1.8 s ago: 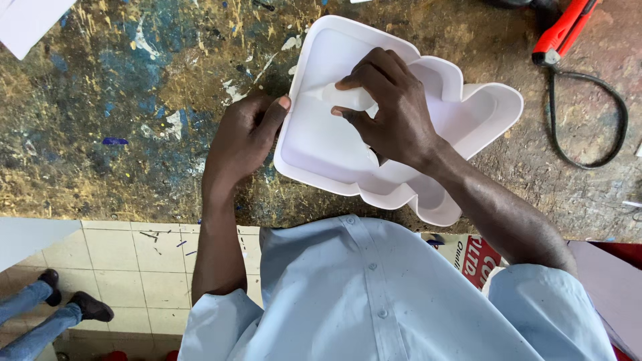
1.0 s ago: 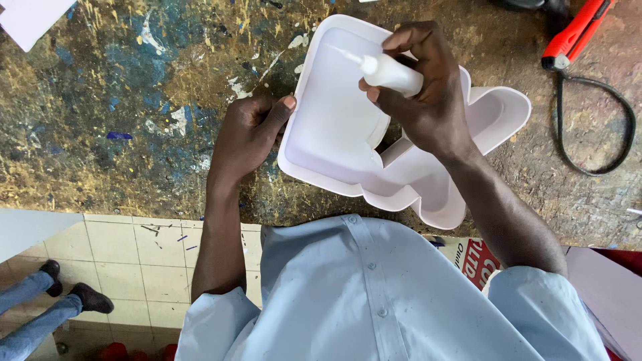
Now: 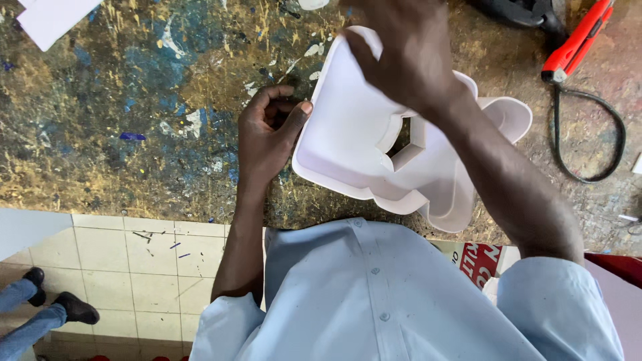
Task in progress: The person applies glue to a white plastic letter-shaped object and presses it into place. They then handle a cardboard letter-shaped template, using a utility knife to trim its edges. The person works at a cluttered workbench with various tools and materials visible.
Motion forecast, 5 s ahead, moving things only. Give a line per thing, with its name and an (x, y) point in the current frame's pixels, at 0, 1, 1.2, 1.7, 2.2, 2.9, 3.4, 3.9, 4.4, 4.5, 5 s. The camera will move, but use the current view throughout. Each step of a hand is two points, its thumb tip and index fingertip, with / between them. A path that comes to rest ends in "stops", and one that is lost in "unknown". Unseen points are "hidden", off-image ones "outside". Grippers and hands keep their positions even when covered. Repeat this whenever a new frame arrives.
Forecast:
white plastic letter shell: (391, 135) (404, 141) (405, 142) (397, 137) (390, 139) (390, 141) (395, 156) (396, 161) (391, 138) (392, 136) (396, 136)
brown spray bottle with cream nozzle: hidden hidden hidden hidden outside (397, 96) (371, 125) (373, 135) (401, 90) (422, 46) (419, 15)
left hand: (308, 110)/(297, 97) (310, 115)/(299, 98) (313, 118)/(298, 99) (310, 114)/(298, 112) (313, 110)/(297, 111) (312, 112)/(301, 105) (311, 115)/(302, 106) (312, 113)/(302, 103) (313, 114)/(306, 118) (314, 115)/(308, 123) (307, 137)/(309, 126)
right hand: (327, 57)/(338, 57) (303, 90)/(322, 99) (306, 92)/(321, 99) (378, 55)/(378, 39) outside (380, 111)/(375, 101) (352, 154)/(362, 124) (357, 160)/(365, 139) (391, 109)/(386, 93) (406, 67)/(408, 44) (384, 31)/outside

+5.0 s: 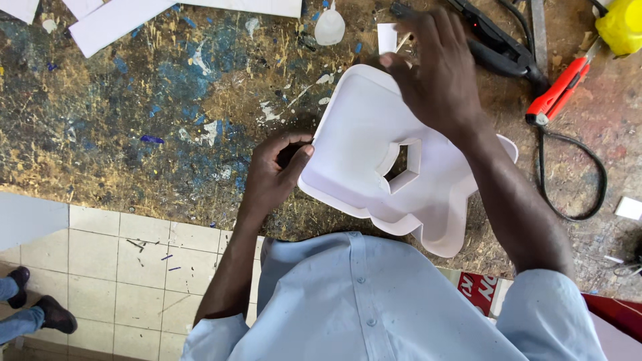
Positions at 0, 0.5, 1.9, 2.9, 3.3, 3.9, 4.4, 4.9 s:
white plastic letter shell: (391, 158) (391, 160) (401, 174) (402, 183) (402, 185) (400, 186) (402, 187) (398, 163)
white glue bottle: (329, 26) (329, 26) (376, 132) (372, 137) (365, 141) (368, 143) (361, 148) (402, 116)
brown spray bottle with cream nozzle: (411, 55) (430, 85) stops
right hand: (384, 66)/(401, 38) (326, 44)/(326, 27) (352, 152)/(365, 126) (352, 158)/(360, 131) (345, 161)/(353, 137) (347, 163)/(356, 138) (344, 159)/(348, 144) (384, 128)/(398, 107)

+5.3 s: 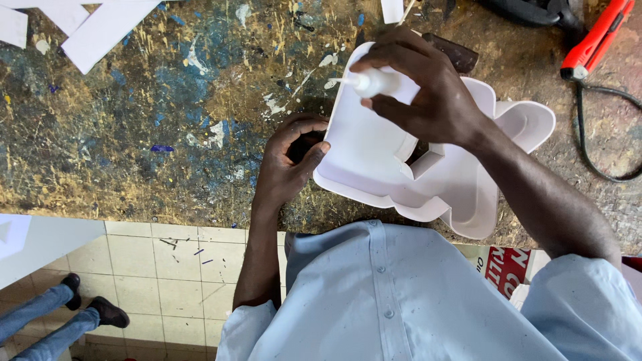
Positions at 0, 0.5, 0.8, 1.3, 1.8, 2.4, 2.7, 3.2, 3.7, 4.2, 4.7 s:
white plastic letter shell: (411, 148) (402, 137) (401, 132) (396, 128) (409, 137) (418, 147) (422, 154) (423, 156) (419, 139) (423, 135) (427, 135)
white glue bottle: (375, 81) (320, 26) stops
brown spray bottle with cream nozzle: (449, 53) (449, 53) (449, 53) (449, 53) (433, 45) (431, 108) (388, 127) (392, 129) outside outside outside
left hand: (327, 147)/(329, 133) (325, 145)/(329, 129) (323, 144)/(330, 130) (321, 141)/(327, 128) (326, 143)/(328, 130) (336, 109)/(340, 98) (331, 104)/(337, 95) (332, 104)/(339, 97) (336, 109)/(340, 97) (336, 110)/(335, 100) (336, 112)/(336, 103)
right hand: (360, 101)/(355, 76) (327, 33)/(314, 18) (330, 39)/(311, 19) (345, 37)/(319, 7) (430, 53)/(416, 30) (415, 132)/(411, 119) (359, 147)/(393, 123) (368, 146)/(395, 131) outside (346, 88)/(357, 86) (344, 84)/(356, 85)

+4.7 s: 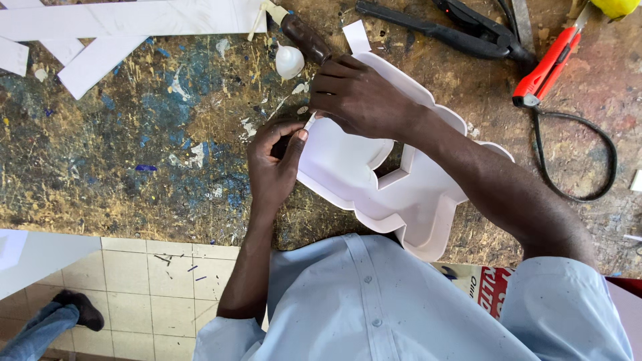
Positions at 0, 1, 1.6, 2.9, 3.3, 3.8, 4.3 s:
white plastic letter shell: (389, 158) (388, 156) (393, 164) (424, 95) (419, 3) (349, 25) (266, 32)
flat metal file: (522, 24) (522, 24) (522, 24) (522, 24) (522, 24) (522, 24) outside
left hand: (304, 137)/(306, 129) (292, 131)/(284, 109) (294, 140)/(267, 119) outside (383, 136)/(380, 81) (294, 69)/(304, 38) (294, 66)/outside
right hand: (313, 112)/(323, 113) (333, 108)/(329, 116) (314, 118)/(319, 115) (495, 93)/(517, 23) (471, 75)/(520, 39) (351, 139)/(387, 95) (553, 4)/(547, 3)

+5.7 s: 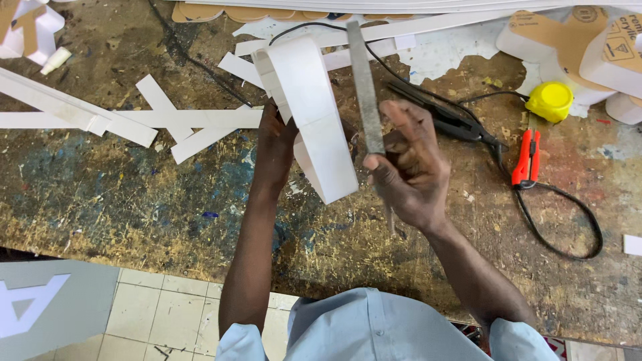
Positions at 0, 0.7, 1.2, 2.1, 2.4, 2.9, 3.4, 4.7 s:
white plastic letter shell: (306, 115) (285, 107) (297, 103) (308, 93) (311, 94) (301, 99) (292, 97) (288, 103)
flat metal file: (367, 105) (282, 90) (303, 86) (328, 93) (332, 99) (329, 88) (311, 102) (294, 110)
left hand: (300, 112)/(297, 92) (292, 151)/(296, 128) (305, 141)/(305, 113) (322, 173)/(335, 125) (320, 177)/(338, 129) (332, 171)/(319, 127) (321, 168)/(302, 134) (304, 169)/(301, 134)
right hand: (376, 160)/(392, 111) (315, 159)/(315, 111) (338, 151)/(329, 122) (361, 156)/(343, 133) (357, 157)/(342, 134) (357, 152)/(342, 127) (339, 160)/(326, 134) (330, 168)/(309, 143)

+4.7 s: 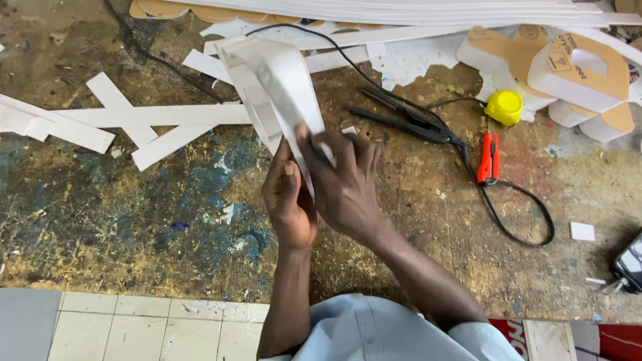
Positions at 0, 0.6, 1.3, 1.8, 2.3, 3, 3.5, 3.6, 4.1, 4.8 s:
white plastic letter shell: (273, 100) (267, 93) (259, 98) (251, 89) (271, 111) (317, 107) (347, 114) (349, 103) (391, 90) (387, 83)
flat metal file: (286, 105) (278, 128) (260, 124) (243, 56) (308, 56) (426, 146) (426, 146) (426, 146) hidden hidden
left hand: (291, 169)/(285, 133) (275, 175)/(269, 138) (256, 164)/(264, 134) (231, 178)/(264, 135) (293, 165)/(272, 145) (324, 164)/(324, 160) (380, 171)/(383, 165) (395, 174)/(399, 161) (351, 151)/(322, 127) (370, 158)/(337, 113)
right hand: (318, 167)/(296, 142) (296, 187)/(288, 158) (285, 184)/(273, 155) (266, 130)/(267, 94) (332, 122)/(322, 90) (341, 209)/(336, 171) (348, 204)/(350, 183) (355, 202)/(358, 181) (430, 178)/(428, 137) (428, 156)/(439, 128)

